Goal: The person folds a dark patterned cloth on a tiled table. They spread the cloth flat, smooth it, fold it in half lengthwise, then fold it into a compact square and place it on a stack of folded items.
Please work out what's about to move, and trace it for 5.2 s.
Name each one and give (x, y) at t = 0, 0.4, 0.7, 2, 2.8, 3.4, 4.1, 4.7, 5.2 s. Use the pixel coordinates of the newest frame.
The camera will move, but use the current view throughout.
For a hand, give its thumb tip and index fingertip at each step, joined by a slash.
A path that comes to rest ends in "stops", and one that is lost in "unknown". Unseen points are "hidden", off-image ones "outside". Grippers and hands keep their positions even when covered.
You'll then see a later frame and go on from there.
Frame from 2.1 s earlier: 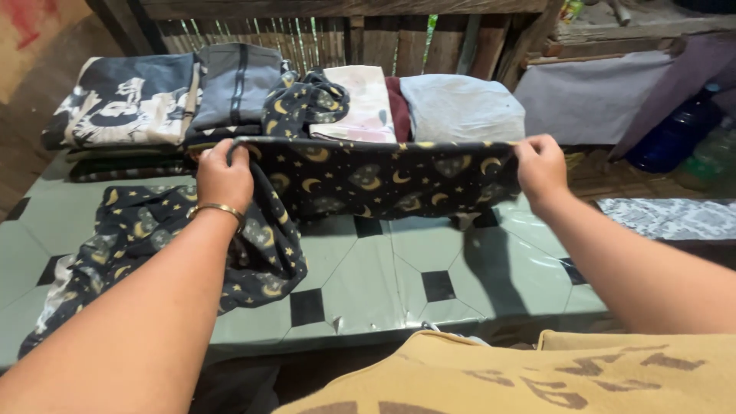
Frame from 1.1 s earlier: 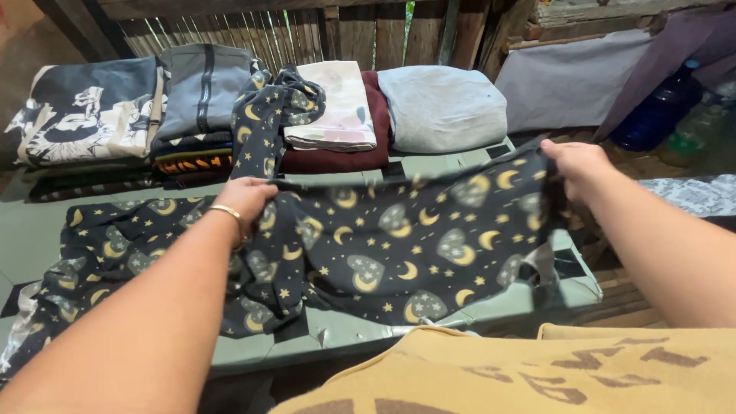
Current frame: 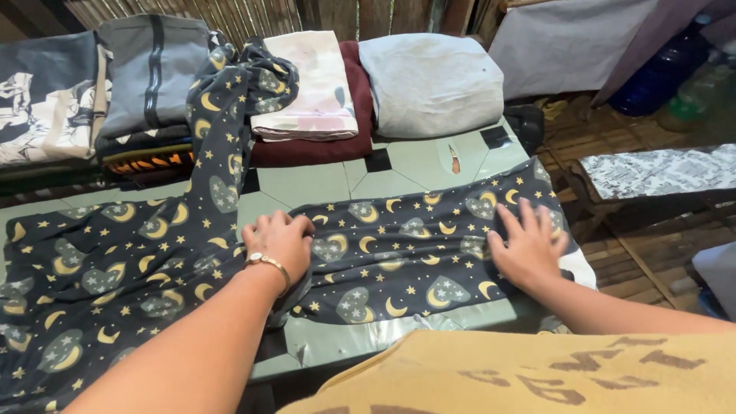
dark moon-and-star patterned pants: (230, 253) (233, 241) (245, 239) (247, 277) (240, 264) (247, 282) (235, 283) (229, 296) (233, 300)
left hand: (309, 241)/(309, 231) (301, 236)/(296, 230) (313, 204)/(311, 195) (126, 359)/(66, 399) (30, 302)/(43, 299) (3, 337)/outside outside/(10, 292) (38, 389)/(16, 396) (29, 389)/outside
right hand: (488, 235)/(500, 205) (472, 213)/(481, 185) (481, 199)/(499, 174) (355, 323)/(351, 302) (395, 223)/(394, 224) (387, 271)/(394, 280) (303, 353)/(292, 329) (317, 284)/(315, 286) (323, 247)/(317, 226)

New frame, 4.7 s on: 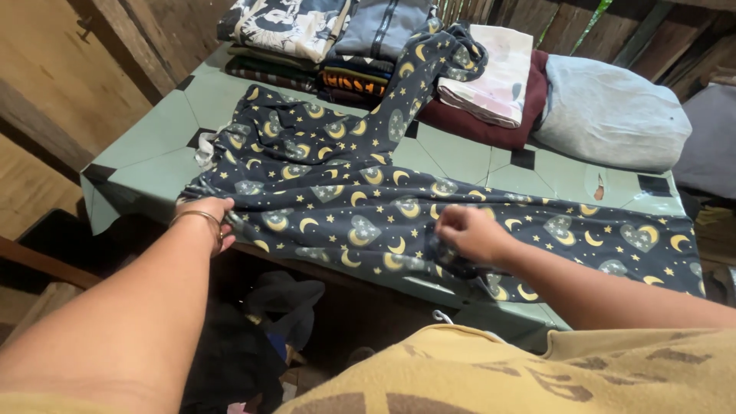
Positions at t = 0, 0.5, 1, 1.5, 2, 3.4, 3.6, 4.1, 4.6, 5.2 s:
dark moon-and-star patterned pants: (374, 207) (373, 213) (380, 208) (392, 212) (398, 207) (421, 207) (436, 212) (446, 225) (435, 230) (395, 217)
left hand: (231, 203)/(214, 202) (227, 200)/(197, 198) (345, 163)/(356, 156) (377, 177)/(392, 172) (385, 161)/(390, 160) (408, 188)/(415, 159) (437, 214)/(433, 183) (462, 246)/(453, 203) (454, 237)/(447, 199) (308, 217)/(298, 195)
right hand: (444, 232)/(440, 234) (459, 207)/(458, 190) (521, 213)/(511, 194) (545, 220)/(543, 217) (557, 212)/(557, 209) (589, 223)/(610, 205) (574, 251)/(601, 227) (607, 284)/(647, 265) (573, 264)/(580, 238) (456, 209)/(456, 185)

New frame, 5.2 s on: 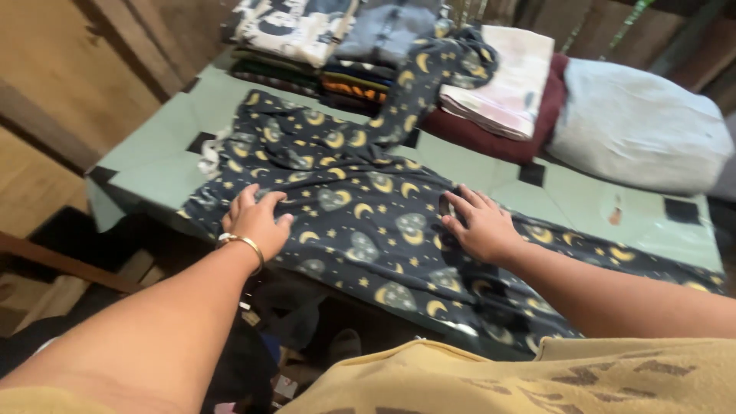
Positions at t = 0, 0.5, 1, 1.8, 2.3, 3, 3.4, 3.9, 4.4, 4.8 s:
dark moon-and-star patterned pants: (379, 224) (368, 211) (363, 204) (349, 192) (340, 182) (350, 181) (332, 178) (323, 186) (336, 187) (374, 202)
left hand: (290, 220)/(282, 197) (225, 191)/(209, 180) (241, 198)/(234, 192) (234, 154)/(207, 142) (205, 124)/(213, 139) (220, 149)/(206, 131) (216, 183)/(180, 193) (190, 168)/(198, 178) (207, 189)/(202, 159) (290, 231)/(291, 193)
right hand: (445, 220)/(449, 193) (404, 163)/(402, 149) (371, 158)/(371, 140) (369, 135)/(367, 121) (367, 131)/(364, 118) (386, 103)/(391, 104) (343, 168)/(345, 148) (334, 192)/(334, 160) (354, 189)/(364, 153) (411, 227)/(425, 190)

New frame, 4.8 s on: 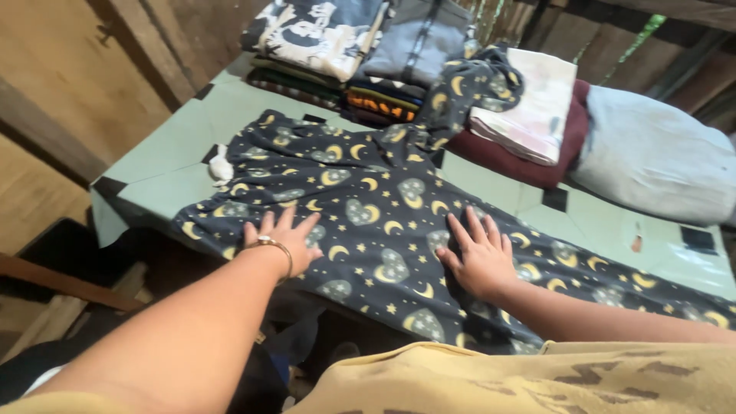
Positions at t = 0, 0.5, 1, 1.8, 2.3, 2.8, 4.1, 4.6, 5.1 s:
dark moon-and-star patterned pants: (403, 224) (417, 236) (403, 221) (375, 191) (373, 195) (361, 189) (374, 222) (376, 214) (381, 219)
left hand: (317, 253)/(316, 213) (353, 255)/(354, 214) (348, 209)/(343, 175) (294, 142)/(303, 129) (272, 136)/(279, 126) (229, 104)/(229, 101) (249, 173)/(235, 159) (229, 154)/(233, 142) (206, 128)/(210, 129)
right hand: (440, 251)/(453, 213) (489, 260)/(503, 225) (479, 198)/(490, 176) (414, 127)/(394, 111) (431, 135)/(430, 133) (474, 110)/(474, 97) (451, 165)/(492, 142) (475, 146)/(482, 154) (515, 137)/(502, 137)

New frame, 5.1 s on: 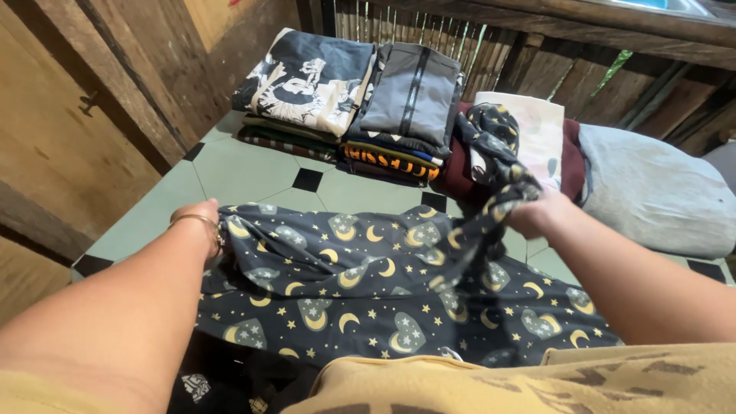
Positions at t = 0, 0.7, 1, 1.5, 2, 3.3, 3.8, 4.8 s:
dark moon-and-star patterned pants: (403, 282) (417, 293) (417, 296) (398, 293) (400, 295) (466, 327) (463, 330) (447, 317)
left hand: (208, 203)/(212, 202) (232, 238)/(221, 201) (234, 274)/(230, 257) (241, 252)/(251, 268) (220, 266)/(188, 249) (339, 321)/(336, 323) (320, 317)/(320, 307) (233, 277)/(239, 280)
right hand: (529, 184)/(515, 184) (609, 243)/(588, 238) (585, 269)/(592, 277) (416, 280)/(404, 248) (419, 288)/(407, 250) (614, 341)/(607, 347) (589, 324)/(569, 327) (572, 342)/(564, 346)

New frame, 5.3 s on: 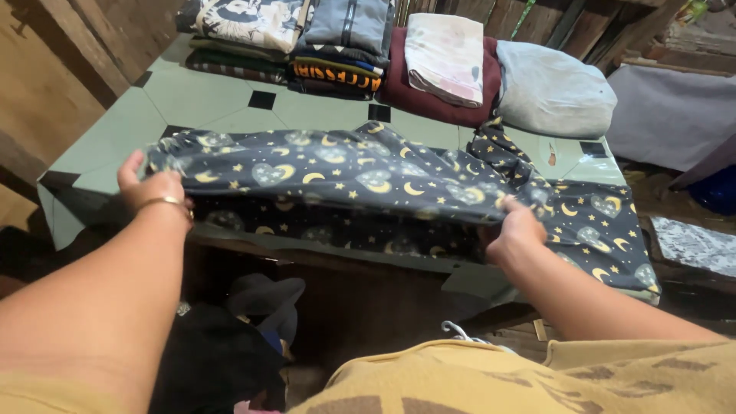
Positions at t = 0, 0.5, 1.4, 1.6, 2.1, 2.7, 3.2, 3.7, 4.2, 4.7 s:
dark moon-and-star patterned pants: (385, 190) (384, 195) (382, 193) (378, 190) (367, 185) (372, 195) (379, 186) (403, 199) stops
left hand: (178, 178)/(149, 151) (179, 204)/(173, 183) (263, 201)/(245, 175) (250, 196)/(229, 172) (235, 193)/(213, 170) (316, 200)/(321, 165) (422, 231)/(425, 219) (444, 258)/(439, 249) (443, 271)/(442, 250) (438, 258)/(441, 247)
right hand: (508, 198)/(506, 205) (499, 229)/(505, 233) (429, 232)/(443, 201) (424, 229)/(438, 199) (414, 225)/(427, 196) (460, 215)/(467, 198) (512, 198)/(529, 195) (533, 183)/(532, 179) (522, 170)/(521, 173) (539, 174)/(530, 159)

